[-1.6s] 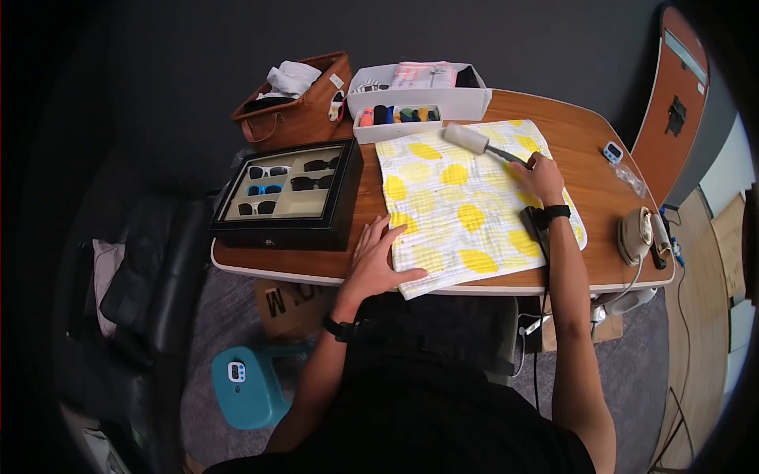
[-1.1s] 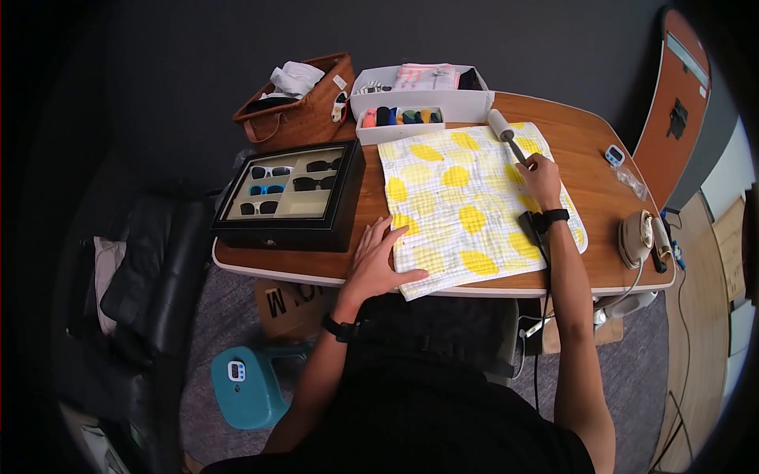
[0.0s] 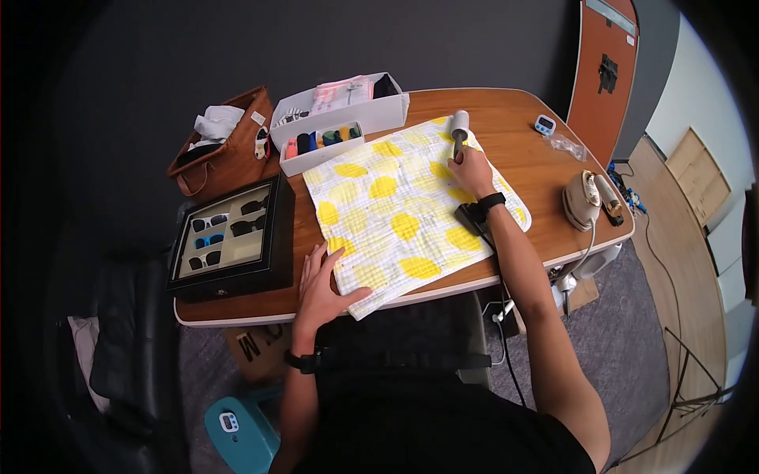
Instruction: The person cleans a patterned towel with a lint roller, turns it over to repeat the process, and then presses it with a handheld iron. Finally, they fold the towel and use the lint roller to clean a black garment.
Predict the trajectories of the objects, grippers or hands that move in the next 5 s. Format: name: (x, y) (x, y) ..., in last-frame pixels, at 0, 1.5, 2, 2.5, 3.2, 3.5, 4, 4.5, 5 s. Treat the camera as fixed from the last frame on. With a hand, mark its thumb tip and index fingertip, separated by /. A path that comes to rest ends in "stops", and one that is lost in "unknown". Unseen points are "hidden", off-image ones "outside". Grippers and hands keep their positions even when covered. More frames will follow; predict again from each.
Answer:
lint roller with grey handle: (460, 134) (398, 159) (401, 160) (412, 151) (412, 152) (509, 111) (529, 116) (471, 148) (430, 178)
lemon-patterned towel: (406, 213) (406, 215) (407, 215) (409, 216) (416, 214) (412, 210) (421, 199) (414, 211) (408, 211)
left hand: (367, 293)/(342, 251) (367, 289)/(340, 252) (366, 288)/(341, 251) (361, 284)/(341, 253) (402, 285)/(400, 277) (438, 285)/(426, 269) (505, 231)/(500, 223) (365, 209)/(360, 189) (415, 233)/(368, 196)
right hand: (448, 161)/(459, 163) (423, 194)/(443, 189) (429, 191)/(449, 186) (430, 165)/(452, 173) (430, 171)/(432, 173) (493, 125)/(491, 131) (517, 136)/(516, 140) (486, 159)/(492, 152) (452, 191)/(445, 179)

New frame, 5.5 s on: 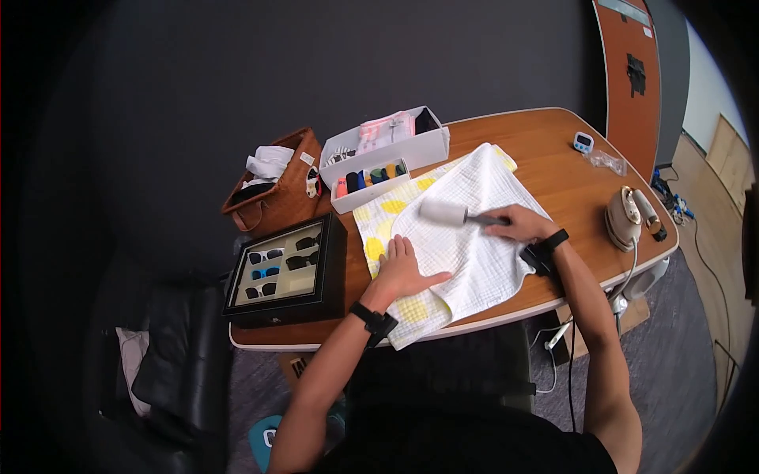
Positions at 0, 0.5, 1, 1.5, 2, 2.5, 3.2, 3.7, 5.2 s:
lint roller with grey handle: (464, 216) (433, 228) (446, 228) (459, 221) (456, 236) (466, 247) (489, 170) (492, 156) (497, 167)
left hand: (448, 278)/(401, 239) (430, 286)/(397, 252) (425, 306)/(422, 282) (416, 303)/(424, 286) unknown
right hand: (489, 230)/(483, 218) (461, 226)/(459, 221) (470, 223)/(466, 217) (484, 223)/(481, 222) (478, 230)/(472, 224) (487, 235)/(484, 235) (501, 186)/(512, 189) (504, 173)/(508, 172) (498, 192)/(509, 201)

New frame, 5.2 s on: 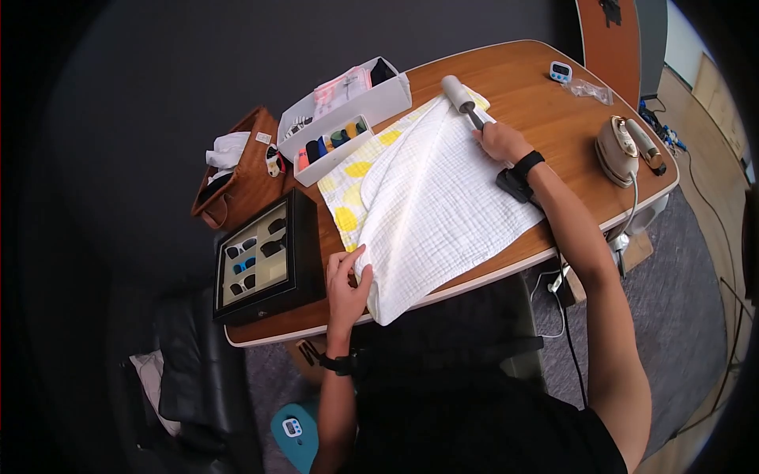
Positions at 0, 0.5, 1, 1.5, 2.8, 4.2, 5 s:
lint roller with grey handle: (466, 107) (424, 164) (417, 211) (418, 239) (403, 204) (401, 251) (433, 242)
left hand: (370, 269)/(364, 249) (367, 268)/(361, 250) (363, 268)/(355, 252) (361, 267)/(348, 248) (363, 270)/(356, 274) (353, 264)/(350, 269) (353, 264)/(349, 270)
right hand: (471, 133)/(485, 141) (455, 163)/(460, 162) (450, 195)/(440, 190) (434, 214)/(423, 210) (433, 197)/(431, 198) (428, 234)/(415, 228) (451, 227)/(437, 220)

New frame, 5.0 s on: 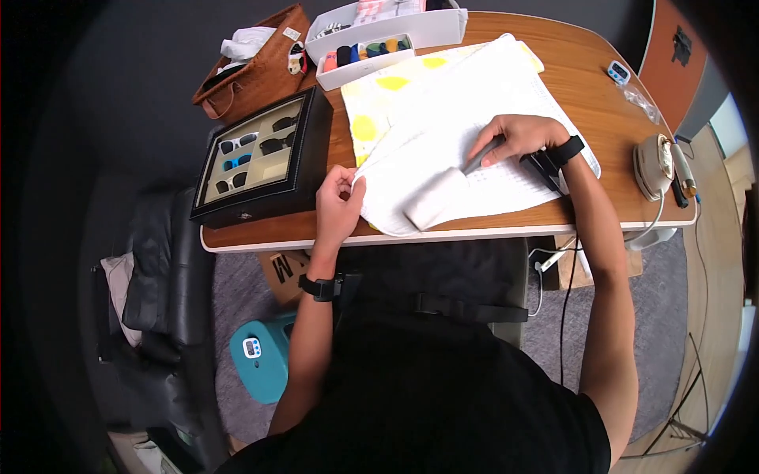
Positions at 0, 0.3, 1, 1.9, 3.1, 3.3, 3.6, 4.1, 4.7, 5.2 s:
lint roller with grey handle: (458, 178) (467, 159) (474, 137) (523, 174) (492, 153) (517, 117) (522, 33) (532, 45) (531, 55) (542, 47)
lemon-patterned towel: (457, 136) (461, 135) (462, 127) (457, 139) (451, 135) (449, 136) (441, 135) (448, 114) (464, 98) (447, 74)
left hand: (364, 179)/(358, 185) (363, 179)/(355, 185) (403, 210)/(408, 202) (396, 218)/(400, 206) (397, 224)/(399, 207) (397, 225)/(399, 208) (394, 216)/(398, 197) (373, 146)/(368, 130) (406, 123)/(389, 115) (422, 85)/(419, 81)
right hand: (483, 168)/(468, 157) (492, 152)/(484, 144) (501, 136)/(493, 128) (552, 186)/(548, 174) (526, 176)/(544, 178) (537, 131)/(551, 135) (532, 49)/(547, 64) (542, 63)/(525, 69) (544, 68)/(530, 74) (532, 65)/(529, 68)

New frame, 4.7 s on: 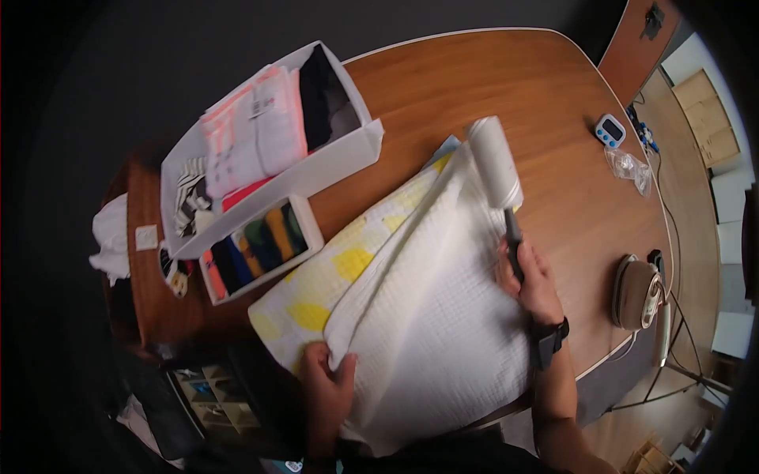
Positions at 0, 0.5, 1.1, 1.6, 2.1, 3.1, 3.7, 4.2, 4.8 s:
lint roller with grey handle: (505, 199) (533, 218) (528, 369) (504, 291) (409, 329) (451, 136) (464, 179) hidden (587, 362)
lemon-patterned towel: (409, 296) (391, 367) (393, 408) (390, 384) (406, 366) (399, 429) (429, 390) hidden (405, 414)
left hand: (351, 358)/(327, 347) (367, 391)/(360, 383) (384, 453)/(365, 441) (396, 440)/(356, 422) (408, 446)/(390, 425) (334, 443)/(322, 427) (322, 384)/(319, 351) unknown
right hand: (527, 238)/(503, 246) (511, 256)/(505, 258) (526, 399)/(529, 386) (507, 322)/(524, 313) (433, 349)/(449, 329) (470, 163)/(473, 150) (503, 227)/(487, 168) unknown

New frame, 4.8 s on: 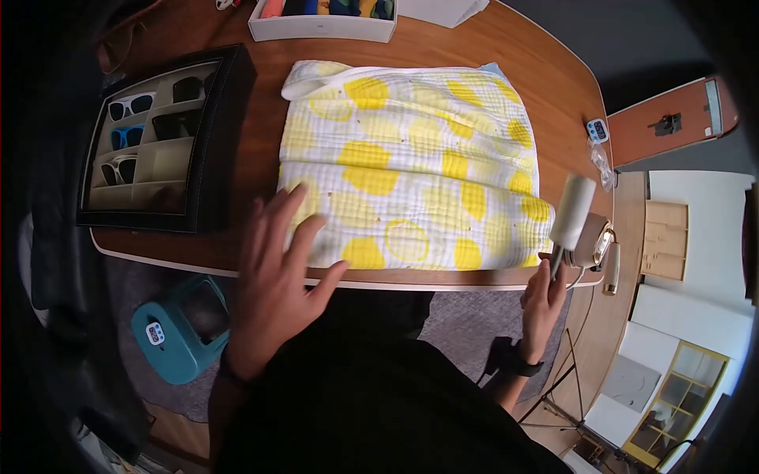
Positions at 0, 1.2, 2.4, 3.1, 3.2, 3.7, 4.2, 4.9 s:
lint roller with grey handle: (565, 237) (558, 200) (511, 302) (433, 278) (483, 253) (493, 217) (385, 98) (383, 150)
lemon-patterned towel: (415, 172) (407, 163) (399, 176) (403, 174) (402, 174) (394, 162) (397, 166) (407, 148)
left hand: (337, 265)/(324, 216) (327, 218)/(327, 162) (320, 288)/(323, 278) (320, 252)/(316, 203) (318, 253)/(316, 205) (322, 256)/(315, 211) (326, 256)/(297, 207) (326, 258)/(302, 207)
right hand: (536, 263)/(537, 254) (546, 232)/(550, 221) (519, 313)/(522, 300) (444, 300)/(450, 288) (489, 278)/(495, 273) (505, 238)/(512, 243) (396, 130)/(409, 125) (420, 158)/(400, 144)

